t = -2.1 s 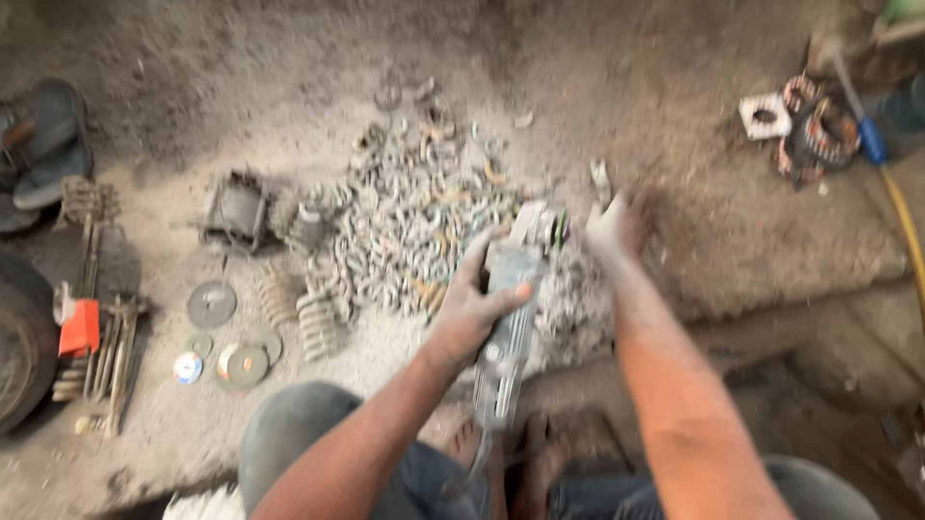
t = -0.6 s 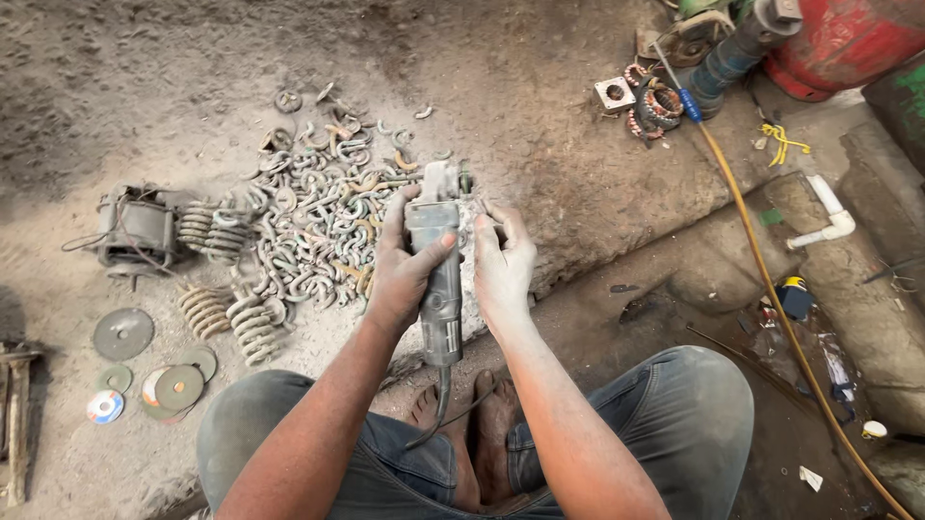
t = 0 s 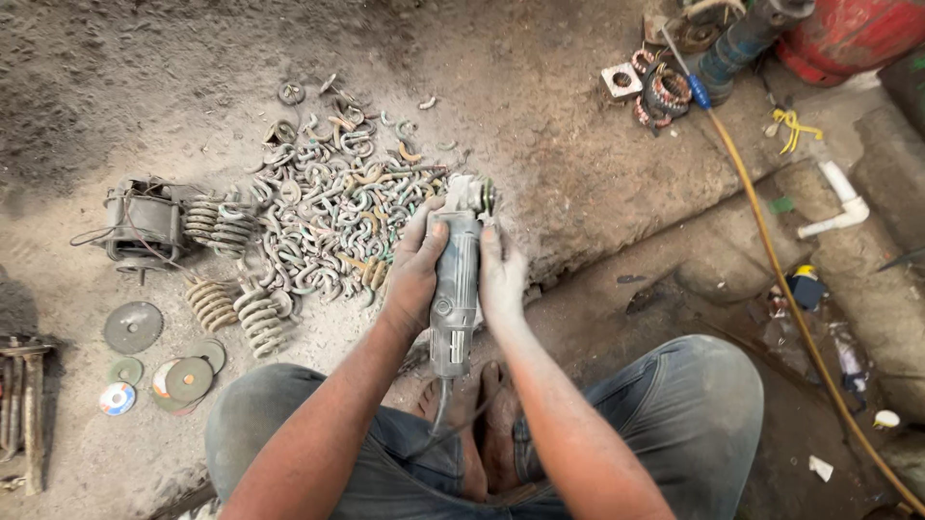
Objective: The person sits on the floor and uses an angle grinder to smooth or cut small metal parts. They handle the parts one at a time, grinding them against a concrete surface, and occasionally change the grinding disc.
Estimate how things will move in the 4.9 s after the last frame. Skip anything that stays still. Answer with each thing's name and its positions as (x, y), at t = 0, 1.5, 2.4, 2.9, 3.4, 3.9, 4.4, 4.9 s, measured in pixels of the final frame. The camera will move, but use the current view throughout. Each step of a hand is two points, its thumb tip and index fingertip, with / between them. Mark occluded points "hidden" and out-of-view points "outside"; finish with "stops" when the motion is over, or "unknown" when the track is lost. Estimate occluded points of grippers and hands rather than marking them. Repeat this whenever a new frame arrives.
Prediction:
small worn green disc with white label: (487, 196) (506, 208) (489, 214) (498, 214) (495, 213) (529, 220) hidden hidden
small metal lock nut: (493, 196) (517, 209) (495, 214) (505, 215) (501, 214) hidden hidden hidden
left hand: (439, 219)/(443, 196) (465, 228)/(465, 205) (452, 229)/(451, 210) (459, 232)/(457, 211) (454, 231)/(454, 210) (454, 233)/(449, 211) (461, 234)/(435, 212) (486, 285)/(434, 263)
right hand: (486, 229)/(477, 234) (523, 197)/(511, 180) (498, 204)/(497, 203) (508, 207)/(501, 200) (502, 214)/(495, 198) (528, 205)/(519, 201) (459, 304)/(459, 289) (457, 326)/(470, 316)

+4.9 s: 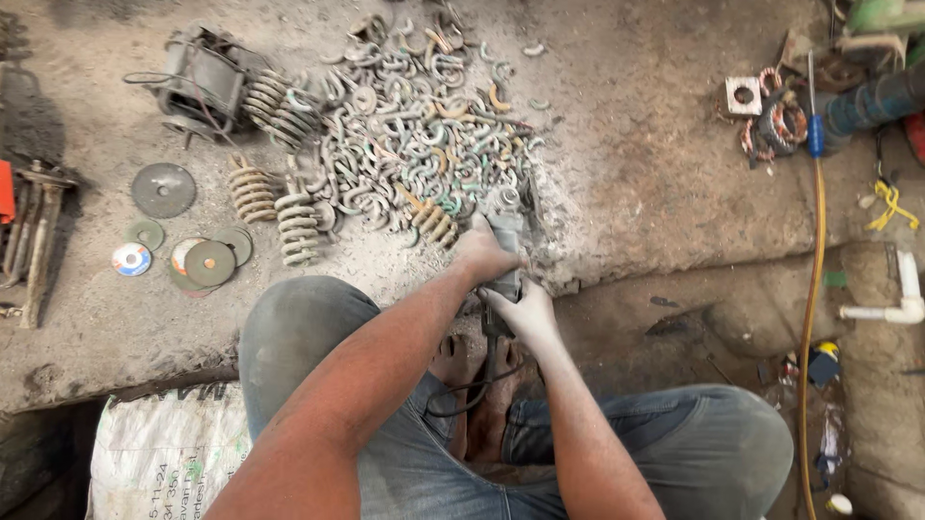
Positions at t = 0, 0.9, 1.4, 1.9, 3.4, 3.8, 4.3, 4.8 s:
grey angle grinder: (503, 253) (489, 295) (489, 295) (489, 295) (489, 295) (481, 262) (489, 266) (560, 214)
olive green cutting disc: (210, 263) (210, 263) (210, 256) (210, 250) (583, 214) (577, 204) (605, 237) (608, 228)
left hand: (523, 262)/(476, 221) (554, 256)/(554, 236) (210, 234)/(193, 216) (229, 256)/(211, 244) (546, 215)/(573, 195) (505, 269)/(458, 257) (501, 240)/(484, 246) (579, 226)/(529, 162)
right hand: (484, 294)/(497, 287) (562, 220)/(556, 219) (601, 296)/(589, 292) (592, 297)/(587, 289) (601, 229)/(598, 225) (595, 226)/(596, 225) (614, 234)/(604, 227) (533, 298)/(543, 267)

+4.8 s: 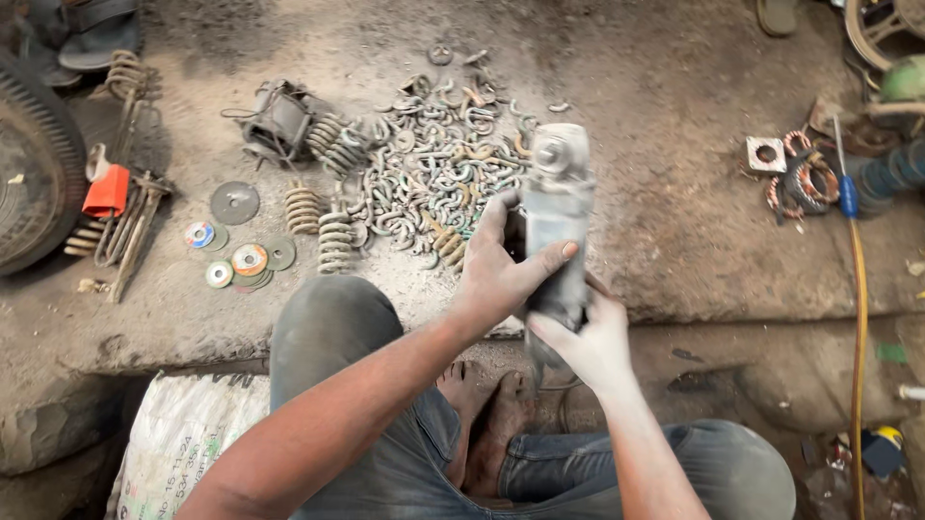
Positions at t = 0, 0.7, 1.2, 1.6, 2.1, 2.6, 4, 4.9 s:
grey angle grinder: (556, 238) (516, 299) (512, 316) (512, 322) (507, 317) (509, 325) (510, 326) (498, 298)
olive green cutting disc: (611, 264) (617, 250) (560, 262) (561, 268) (552, 260) (559, 268) (557, 265) (533, 228)
small metal lock nut: hidden hidden hidden hidden (590, 270) (565, 268) (564, 268) (534, 229)
left hand: (570, 247)/(532, 192) (551, 278)/(528, 227) (547, 294)/(537, 260) (547, 298)/(531, 266) (540, 294)/(522, 262) (548, 300)/(527, 270) (547, 298)/(532, 271) (520, 264)/(499, 242)
right hand: (532, 319)/(547, 293) (628, 264)/(638, 250) (576, 270)/(581, 266) (582, 276)/(586, 269) (596, 277)/(600, 262) (573, 271)/(577, 258) (569, 270)/(579, 277) (577, 274)/(580, 277)

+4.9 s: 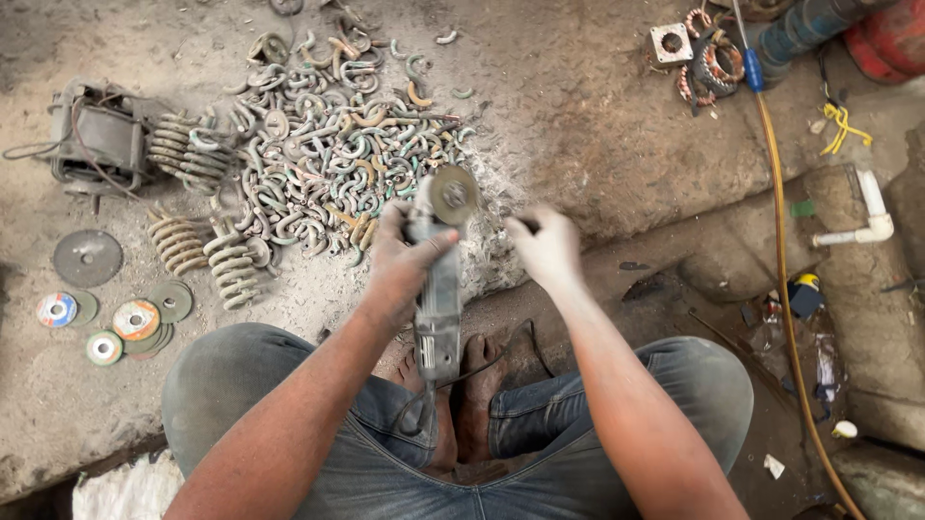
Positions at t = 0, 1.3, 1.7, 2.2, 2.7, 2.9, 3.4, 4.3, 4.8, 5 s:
grey angle grinder: (438, 280) (407, 250) (425, 265) (434, 268) (459, 306) (464, 307) (463, 301) (459, 285) (529, 228) (581, 242)
flat metal spanner: hidden (492, 140) (492, 142) (549, 143) (553, 207) (557, 213) (540, 212) hidden hidden hidden
olive green cutting disc: (454, 194) (394, 158) (431, 180) (444, 179) (506, 226) (516, 229) (500, 216) (490, 207) (535, 143) (597, 151)
small metal lock nut: (455, 194) (394, 158) (434, 178) (447, 179) (515, 225) (523, 230) (510, 216) (493, 208) (564, 168) (601, 148)
left hand: (451, 237)/(423, 217) (407, 199)/(372, 182) (437, 216)/(404, 203) (448, 221)/(419, 199) (495, 270)/(473, 238) (504, 273)/(481, 234) (494, 259)/(471, 232) (484, 243)/(449, 208) (534, 209)/(556, 168) (606, 196)/(590, 156)
right hand: (513, 223)/(517, 223) (494, 182)/(493, 180) (480, 143)/(492, 140) (566, 167)/(558, 136) (547, 216)/(550, 204) (555, 219)/(557, 207) (540, 214)/(544, 203) (577, 183)/(573, 203) (521, 231)/(498, 232) (598, 270)/(543, 264)

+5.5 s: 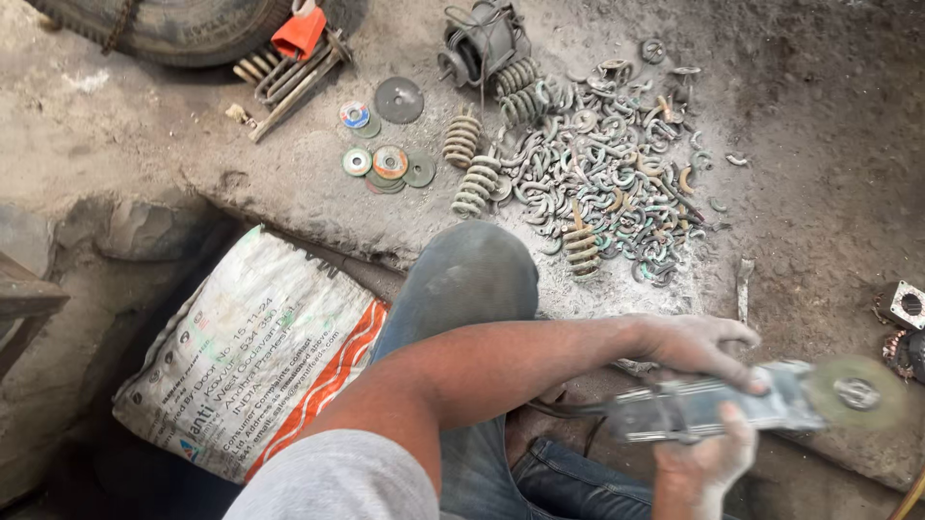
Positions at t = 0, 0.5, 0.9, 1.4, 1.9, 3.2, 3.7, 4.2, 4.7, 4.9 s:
grey angle grinder: (730, 404) (803, 450) (778, 421) (704, 395) (762, 421) (633, 378) stops
olive green cutting disc: (856, 393) (914, 461) (900, 424) (796, 375) (840, 390) (624, 324) stops
small metal lock nut: (857, 391) (880, 407) (899, 421) (797, 374) (838, 387) (620, 323) stops
rusty tan heating coil: (581, 248) (581, 248) (581, 240) (600, 261) (623, 291) stops
left hand: (748, 391)/(751, 354) (668, 452)/(695, 431) (596, 284)/(598, 268) (583, 273)/(583, 248) (588, 296)/(611, 265) (592, 303)/(609, 287) stops
right hand: (736, 407)/(717, 364) (811, 449)/(783, 422) (767, 411)/(752, 390) (701, 381)/(699, 373) (734, 402)/(740, 395) (608, 381)/(621, 371) (607, 381)/(622, 371) (607, 377)/(623, 368) stops

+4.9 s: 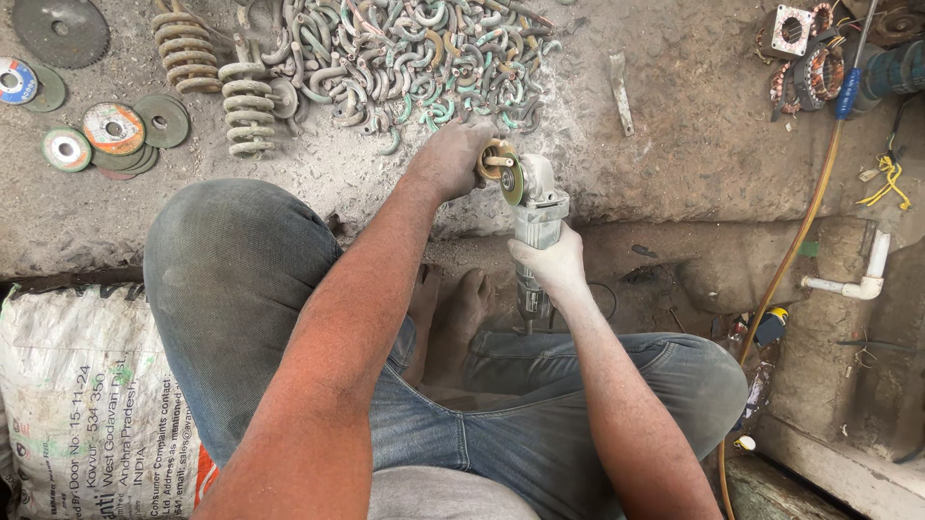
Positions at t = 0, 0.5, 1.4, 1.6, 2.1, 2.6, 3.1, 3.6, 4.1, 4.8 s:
grey angle grinder: (538, 234) (540, 232) (556, 220) (544, 223) (530, 231) (531, 230) (530, 228) (525, 230) (549, 217) (535, 220)
olive green cutting disc: (512, 179) (516, 176) (550, 153) (532, 159) (511, 169) (512, 170) (510, 166) (503, 169) (545, 149) (519, 157)
small metal lock nut: (507, 181) (512, 177) (545, 152) (528, 159) (507, 168) (508, 169) (505, 166) (499, 169) (541, 148) (514, 158)
rusty tan heating coil: (494, 159) (489, 154) (474, 149) (475, 144) (478, 150) (480, 153) (481, 151) (479, 148) (471, 138) (468, 148)
left hand: (480, 179)/(489, 149) (490, 178)/(497, 142) (470, 174)/(467, 133) (480, 173)/(473, 127) (474, 179)/(479, 132) (465, 178)/(476, 135) (462, 178)/(476, 137) (470, 181)/(474, 138) (475, 167)/(491, 104) (469, 173)/(476, 123)
right hand: (512, 243)/(526, 226) (516, 239)/(532, 221) (532, 222)/(544, 211) (520, 227)/(530, 216) (508, 238)/(515, 224) (509, 237)/(516, 222) (506, 236)/(511, 219) (501, 238)/(510, 222) (527, 217)/(536, 209) (512, 227)/(522, 214)

